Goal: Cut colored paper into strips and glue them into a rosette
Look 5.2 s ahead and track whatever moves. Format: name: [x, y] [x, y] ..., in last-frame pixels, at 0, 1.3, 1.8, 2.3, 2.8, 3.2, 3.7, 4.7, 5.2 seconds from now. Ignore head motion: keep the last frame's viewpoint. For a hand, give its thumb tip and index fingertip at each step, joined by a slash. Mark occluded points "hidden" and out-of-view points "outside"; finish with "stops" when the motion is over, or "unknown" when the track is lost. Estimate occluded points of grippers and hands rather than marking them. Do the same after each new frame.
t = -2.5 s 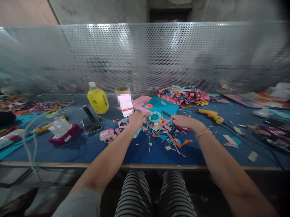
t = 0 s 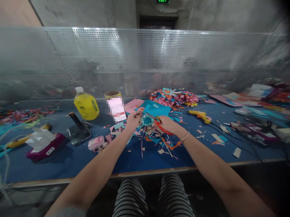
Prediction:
teal paper strip: [141, 113] [143, 114] [148, 117] [142, 113] [137, 107] [136, 107] stops
left hand: [143, 114]/[143, 115] [145, 115]/[140, 113] [149, 115]/[145, 116] [151, 119]/[148, 120] [143, 110]/[139, 113] [141, 110]/[138, 112] [142, 111]/[139, 112] [139, 108]/[137, 111] [136, 106]/[134, 109]
right hand: [153, 124]/[158, 123] [154, 119]/[157, 117] [154, 121]/[157, 118] [155, 120]/[157, 118] [152, 119]/[159, 119] [148, 125]/[156, 123] [148, 124]/[156, 124] [148, 124]/[156, 125] [151, 124]/[158, 120]

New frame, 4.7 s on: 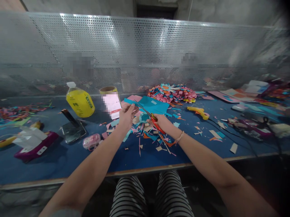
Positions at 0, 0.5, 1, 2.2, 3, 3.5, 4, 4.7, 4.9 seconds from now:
scissors with red and yellow handles: [152, 117] [154, 115] [155, 115] [155, 116] [156, 116] [157, 118] [156, 119] [157, 120] [161, 114]
teal paper strip: [133, 103] [131, 104] [136, 106] [138, 108] [137, 106] [138, 108] [138, 108] [135, 108] [135, 108]
right hand: [146, 121]/[153, 122] [149, 122]/[156, 117] [152, 120]/[157, 117] [152, 120]/[158, 120] [153, 120]/[159, 120] [153, 121]/[159, 122] [151, 122]/[160, 124] [154, 126]/[159, 122] [158, 117]/[164, 116]

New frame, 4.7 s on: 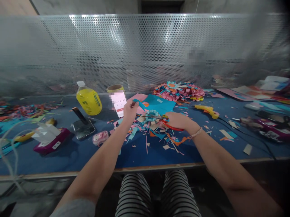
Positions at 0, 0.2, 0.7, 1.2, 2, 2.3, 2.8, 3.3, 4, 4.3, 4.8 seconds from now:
scissors with red and yellow handles: [164, 118] [167, 112] [171, 115] [163, 111] stops
teal paper strip: [141, 105] [141, 106] [149, 114] [157, 123] [161, 130] [161, 128] [161, 129] [161, 130] [161, 130] [162, 125] [159, 127]
light blue paper strip: hidden hidden hidden hidden [114, 153] [114, 153] [114, 153] [114, 153] [114, 153] [117, 159] [117, 173]
pink and pale blue paper scraps: [117, 124] [117, 124] [117, 124] [117, 124] [123, 132] stops
left hand: [138, 103]/[139, 104] [139, 104]/[139, 104] [149, 116]/[148, 112] [154, 120]/[153, 116] [135, 113]/[129, 117] [131, 122]/[137, 115] [109, 162]/[111, 149] [103, 175]/[107, 164] [110, 168]/[110, 156] [116, 172]/[119, 161] [112, 177]/[121, 172]
right hand: [160, 125]/[165, 120] [164, 115]/[170, 114] [170, 118]/[175, 116] [157, 116]/[159, 118] [160, 123]/[160, 122] [162, 120]/[162, 120] [161, 121]/[161, 121] [161, 122]/[161, 122] [161, 122]/[161, 122] [162, 118]/[163, 118] [160, 120]/[160, 118]

